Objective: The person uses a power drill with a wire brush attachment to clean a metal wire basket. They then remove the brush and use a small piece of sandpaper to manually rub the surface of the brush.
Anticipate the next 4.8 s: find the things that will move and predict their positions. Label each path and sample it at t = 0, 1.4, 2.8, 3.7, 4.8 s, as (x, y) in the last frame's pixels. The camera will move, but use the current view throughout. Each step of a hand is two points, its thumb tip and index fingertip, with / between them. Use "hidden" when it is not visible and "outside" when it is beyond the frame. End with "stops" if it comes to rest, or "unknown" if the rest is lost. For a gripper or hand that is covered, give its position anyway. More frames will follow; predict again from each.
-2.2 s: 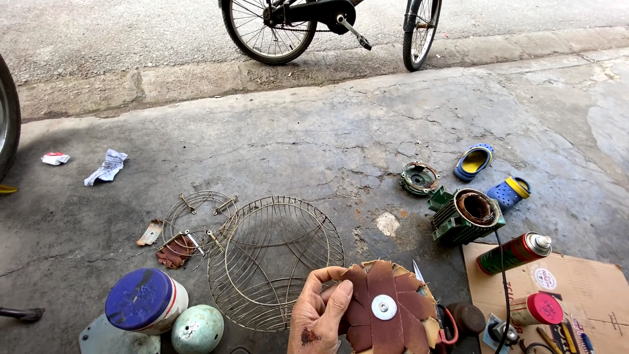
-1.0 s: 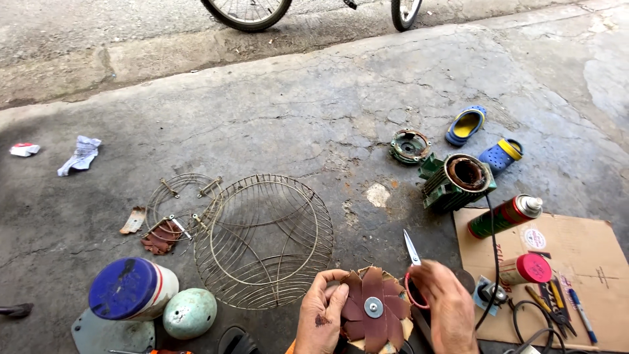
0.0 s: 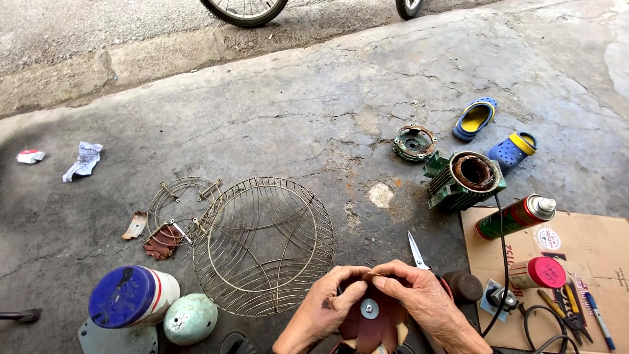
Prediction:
left hand: (364, 286)/(372, 275) (367, 281)/(366, 280) (348, 271)/(344, 249) (351, 280)/(348, 278) (354, 278)/(354, 278)
right hand: (375, 280)/(366, 278) (375, 267)/(373, 281) (375, 263)/(373, 273) (358, 273)/(345, 262) (360, 269)/(359, 274)

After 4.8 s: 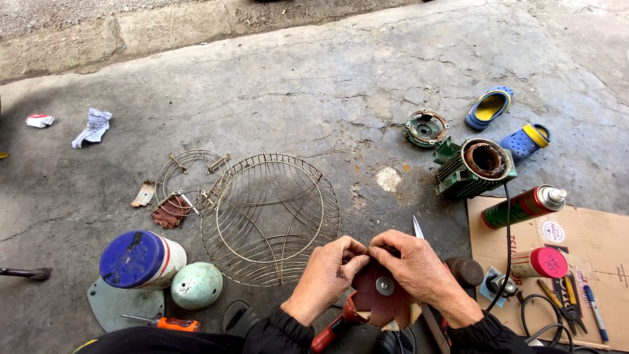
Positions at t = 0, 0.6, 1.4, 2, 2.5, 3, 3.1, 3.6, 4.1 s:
brown sandpaper flap wheel on a red drill: (384, 286) (383, 285) (375, 273) (364, 279) (369, 286) stops
left hand: (367, 259)/(367, 259) (366, 259)/(366, 264) (355, 252)/(357, 229) (372, 253)/(359, 246) (354, 252)/(368, 249) (358, 251)/(369, 254) (360, 251)/(370, 253) (364, 251)/(367, 247) (367, 259)/(374, 248)
right hand: (374, 251)/(371, 256) (372, 241)/(376, 255) (413, 236)/(400, 244) (378, 253)/(369, 244) (378, 258)/(370, 253) (379, 255)/(375, 245) stops

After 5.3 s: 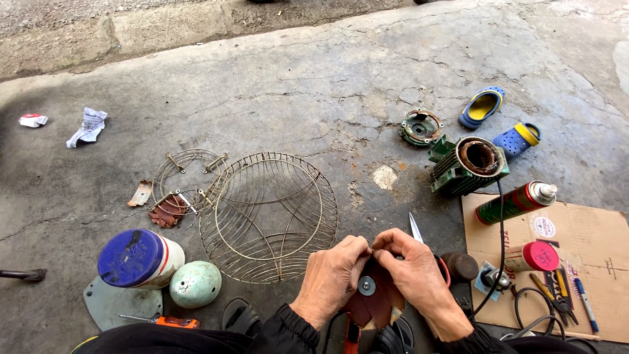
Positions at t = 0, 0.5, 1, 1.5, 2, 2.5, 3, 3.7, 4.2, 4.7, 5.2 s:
brown sandpaper flap wheel on a red drill: (369, 287) (369, 283) (366, 276) (371, 278) (366, 274) (364, 273) stops
left hand: (366, 254)/(363, 259) (370, 257)/(371, 258) (350, 250)/(350, 252) (356, 256)/(363, 232) (363, 252)/(366, 245) (359, 251)/(361, 242) (358, 250)/(360, 241) (361, 239)/(362, 240) (359, 242)/(358, 250) (363, 241)/(361, 244) (357, 240)/(360, 240)
right hand: (376, 253)/(373, 249) (374, 249)/(374, 242) (383, 261)/(372, 254) (379, 251)/(370, 245) (375, 243)/(370, 235) (378, 229)/(370, 230) (370, 239)/(364, 241) (370, 238)/(366, 246) (373, 238)/(370, 247) (371, 234)/(370, 247) (369, 233)/(364, 243)

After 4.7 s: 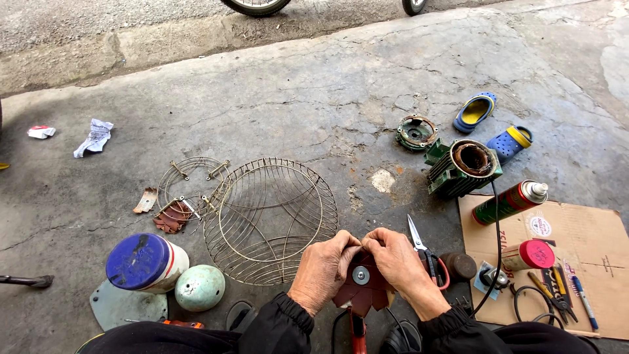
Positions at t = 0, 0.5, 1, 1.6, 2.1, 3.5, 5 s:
left hand: (358, 247)/(356, 250) (351, 247)/(355, 246) (358, 253)/(350, 255) (355, 251)/(352, 255) (336, 259)/(332, 259) (345, 245)/(346, 243) (340, 239)/(340, 246)
right hand: (366, 241)/(365, 253) (364, 240)/(360, 250) (361, 242)/(358, 245) (360, 240)/(357, 242) (367, 245)/(357, 236) (361, 228)/(348, 235) (353, 232)/(355, 243)

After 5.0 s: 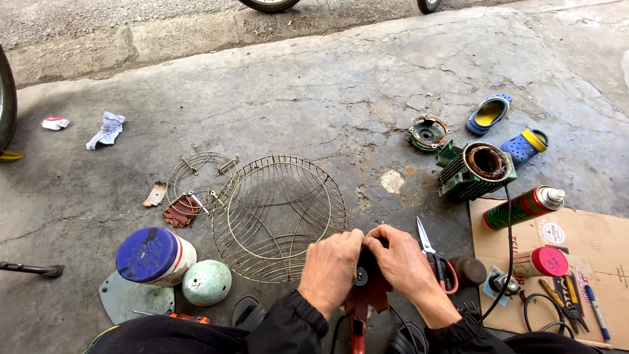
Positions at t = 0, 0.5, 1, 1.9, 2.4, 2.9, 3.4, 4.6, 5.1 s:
brown sandpaper flap wheel on a red drill: (364, 280) (363, 277) (364, 275) (369, 266) (367, 269) (368, 270) (368, 271) (367, 267) (365, 264)
left hand: (353, 245)/(353, 252) (354, 238)/(360, 238) (361, 251)/(357, 246) (363, 245)/(370, 236) (363, 245)/(362, 239) (364, 239)/(367, 228) (360, 235)/(359, 245) (365, 239)/(361, 244) (361, 232)/(359, 238)
right hand: (367, 239)/(368, 250) (367, 238)/(364, 248) (371, 234)/(366, 243) (378, 242)/(370, 237) (373, 234)/(369, 241) (375, 234)/(370, 240) (373, 231)/(371, 242) (372, 231)/(369, 241) (382, 224)/(375, 233)

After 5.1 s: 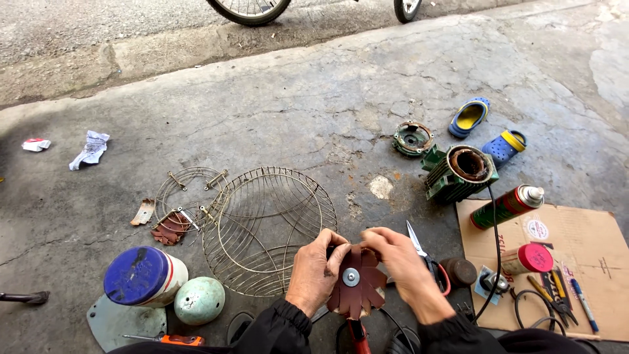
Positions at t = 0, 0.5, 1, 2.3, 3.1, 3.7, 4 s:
left hand: (346, 246)/(345, 252) (334, 245)/(334, 251) (343, 253)/(354, 245) (349, 243)/(354, 242) (349, 243)/(348, 244) (355, 242)/(349, 252) (354, 244)/(351, 247)
right hand: (367, 236)/(360, 245) (367, 251)/(359, 246) (368, 251)/(361, 246) (360, 241)/(353, 238) (359, 241)/(359, 242) (363, 236)/(360, 244) (363, 236)/(359, 242)

